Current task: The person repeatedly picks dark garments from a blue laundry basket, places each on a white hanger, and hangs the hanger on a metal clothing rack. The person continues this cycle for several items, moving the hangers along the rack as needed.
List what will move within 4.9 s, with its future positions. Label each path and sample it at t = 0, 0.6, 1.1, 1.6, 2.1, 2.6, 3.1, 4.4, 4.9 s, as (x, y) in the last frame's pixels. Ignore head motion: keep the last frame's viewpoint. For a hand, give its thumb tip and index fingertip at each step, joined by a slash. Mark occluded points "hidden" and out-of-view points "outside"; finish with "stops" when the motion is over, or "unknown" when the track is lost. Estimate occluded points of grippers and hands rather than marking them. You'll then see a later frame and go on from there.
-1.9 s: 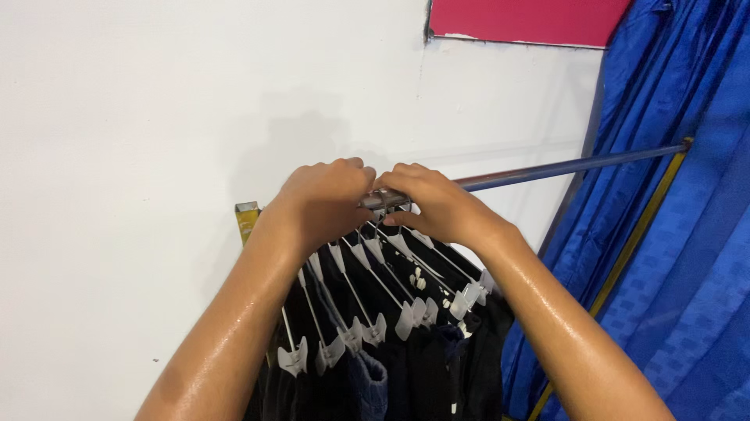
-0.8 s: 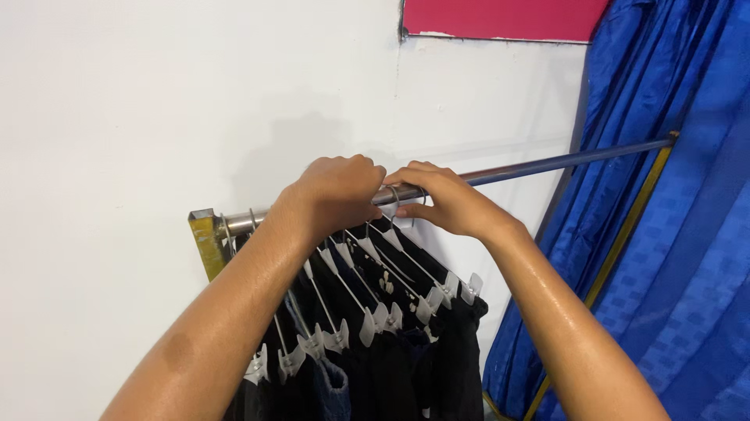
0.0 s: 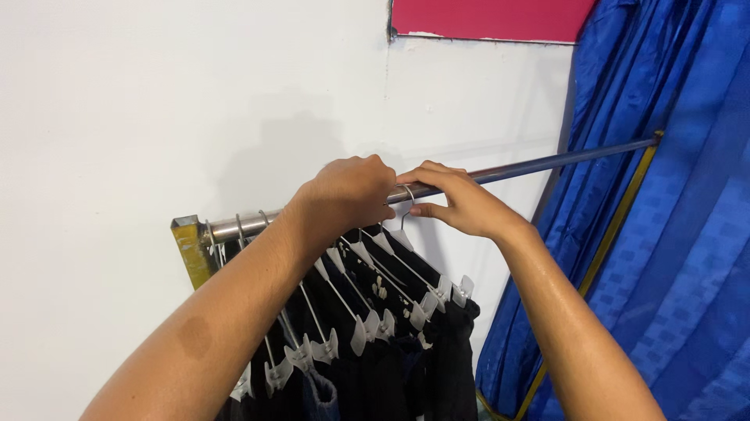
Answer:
black trousers on a clip hanger: (449, 327) outside stops
left hand: (385, 219)/(374, 200) (405, 410)/(405, 375) outside outside outside outside outside outside outside
right hand: (405, 215)/(392, 184) (463, 247)/(458, 221) outside outside unknown

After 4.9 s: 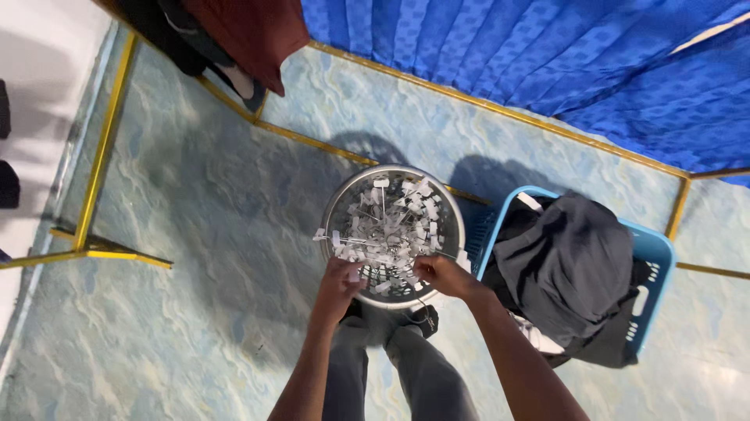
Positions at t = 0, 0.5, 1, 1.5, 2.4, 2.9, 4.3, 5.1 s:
white clip hanger: (410, 262) (409, 295) (418, 300) (436, 309) (396, 299) (391, 285) (605, 332) (550, 271)
dark gray shorts: (570, 267) (570, 267) (570, 267) (570, 267) (570, 267) (570, 267) (570, 267) (558, 256)
left hand: (366, 281)/(363, 265) (357, 287)/(359, 279) (350, 278)/(344, 259) (360, 301)/(355, 265) (396, 300)/(402, 287) (379, 272)/(393, 270) (560, 331)/(552, 318) (501, 261)/(477, 252)
right hand: (415, 274)/(416, 274) (408, 304)/(406, 300) (414, 312)/(423, 309) (426, 317)/(436, 311) (405, 314)/(417, 309) (459, 340)/(477, 306) (600, 344)/(596, 344) (556, 278)/(556, 267)

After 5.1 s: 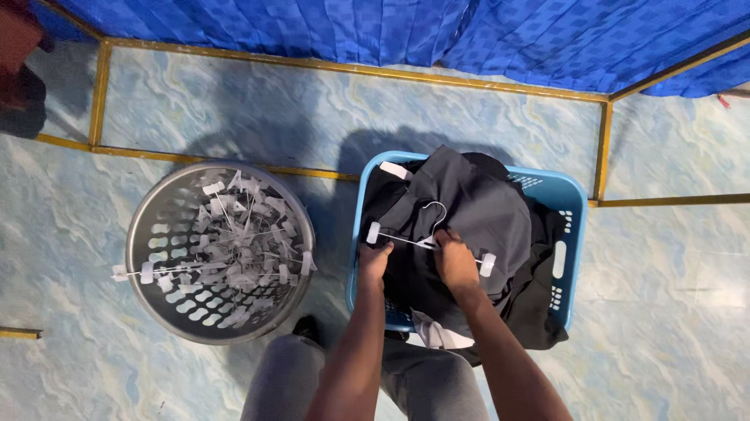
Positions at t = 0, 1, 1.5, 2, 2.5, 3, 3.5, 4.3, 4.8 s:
white clip hanger: (429, 243) (434, 297) (388, 319) (402, 338) (420, 307) (422, 312) (458, 312) (460, 347) (436, 396)
dark gray shorts: (459, 220) (435, 290) (427, 320) (440, 310) (439, 311) (425, 326) (433, 334) (439, 339) (421, 347)
left hand: (394, 241)/(372, 236) (383, 310)/(368, 279) (370, 354)/(370, 321) (373, 340)/(371, 320) (367, 334)/(370, 310) (348, 316)/(354, 295) (351, 325)/(348, 301) (370, 336)/(359, 330) (349, 335)/(345, 324)
right hand: (437, 250)/(435, 237) (429, 335)/(445, 313) (388, 365)/(382, 325) (397, 362)/(407, 347) (402, 344)/(409, 332) (423, 324)/(431, 331) (453, 314)/(466, 318) (369, 348)/(368, 315) (376, 349)/(374, 328)

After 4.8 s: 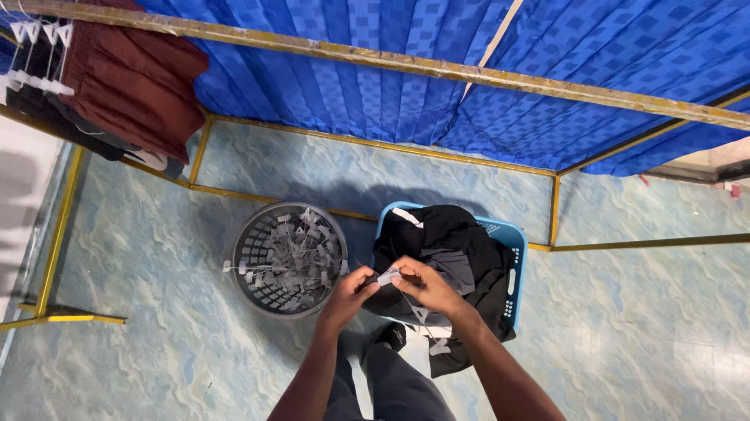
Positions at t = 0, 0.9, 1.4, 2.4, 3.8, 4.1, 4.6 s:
white clip hanger: (418, 311) (433, 297) (432, 278) (436, 277) (404, 258) (420, 276) (426, 280)
left hand: (379, 285)/(377, 281) (380, 284)/(375, 285) (388, 282)/(378, 277) (377, 276)/(371, 271) (347, 263)/(341, 255) (375, 274)/(370, 267) (382, 281)/(373, 279)
right hand: (393, 283)/(393, 276) (391, 284)/(399, 280) (387, 283)/(393, 261) (405, 300)/(399, 279) (465, 271)/(471, 249) (388, 278)/(393, 254) (384, 278)/(386, 270)

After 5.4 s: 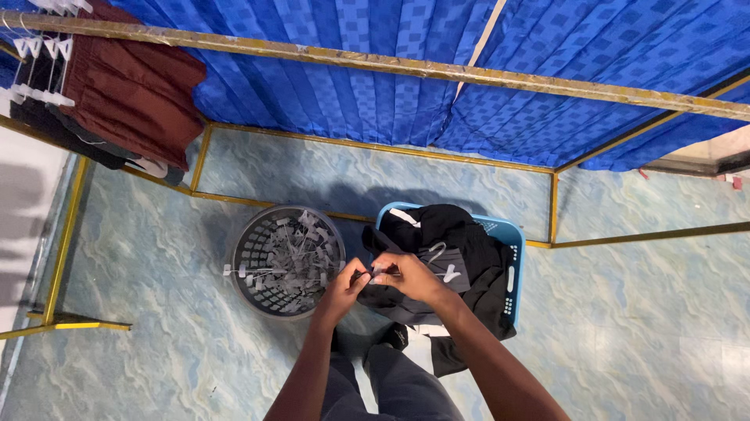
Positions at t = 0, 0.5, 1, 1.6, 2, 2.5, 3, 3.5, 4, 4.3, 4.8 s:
white clip hanger: (416, 270) (412, 254) (422, 244) (425, 264) (399, 259) (388, 257) (362, 287) (348, 270) (340, 251) (343, 253) (349, 253)
dark gray shorts: (412, 292) (414, 285) (411, 282) (405, 291) (397, 289) (394, 289) (393, 301) (383, 285) (379, 274) (380, 277) (389, 281)
left hand: (370, 276)/(363, 276) (381, 273)/(375, 260) (380, 273)/(379, 261) (369, 272)/(374, 255) (344, 261)/(348, 241) (334, 261)/(334, 243) (413, 276)/(405, 258) (402, 257)/(399, 255) (390, 237)/(386, 236) (395, 239)/(391, 239) (408, 246)/(398, 242)
right hand: (375, 279)/(376, 269) (397, 286)/(399, 276) (417, 287)/(396, 250) (414, 298)/(414, 277) (446, 291)/(445, 281) (448, 273)/(446, 269) (424, 279)/(425, 275) (404, 276)/(405, 268) (402, 261)/(407, 261) (403, 261)/(408, 257) (408, 257)/(414, 253)

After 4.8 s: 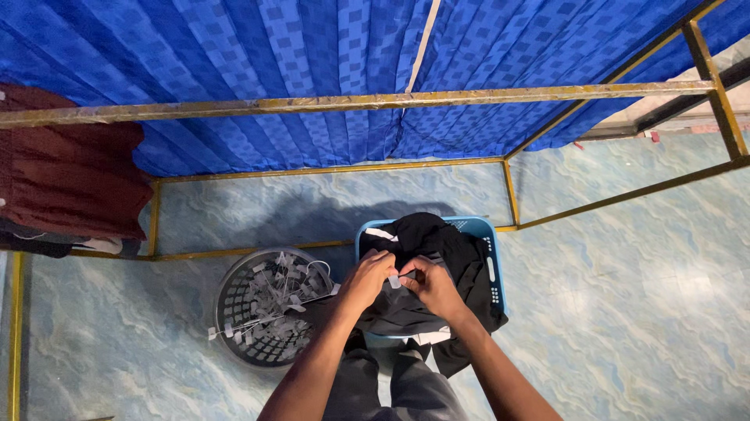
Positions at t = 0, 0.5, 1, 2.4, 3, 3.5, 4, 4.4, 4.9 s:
white clip hanger: (341, 291) (341, 286) (353, 272) (364, 298) (208, 343) outside outside outside outside
dark gray shorts: (387, 309) (384, 308) (378, 304) (366, 325) (264, 364) (111, 384) outside outside outside
left hand: (396, 270)/(386, 269) (397, 275)/(390, 267) (346, 268)/(333, 259) (307, 296)/(297, 281) (204, 332)/(190, 307) (67, 352)/(35, 330) outside outside unknown
right hand: (399, 280)/(404, 275) (390, 286)/(396, 279) (406, 280)/(407, 278) (389, 331)/(362, 312) (245, 369)/(221, 360) (19, 390)/outside outside outside outside

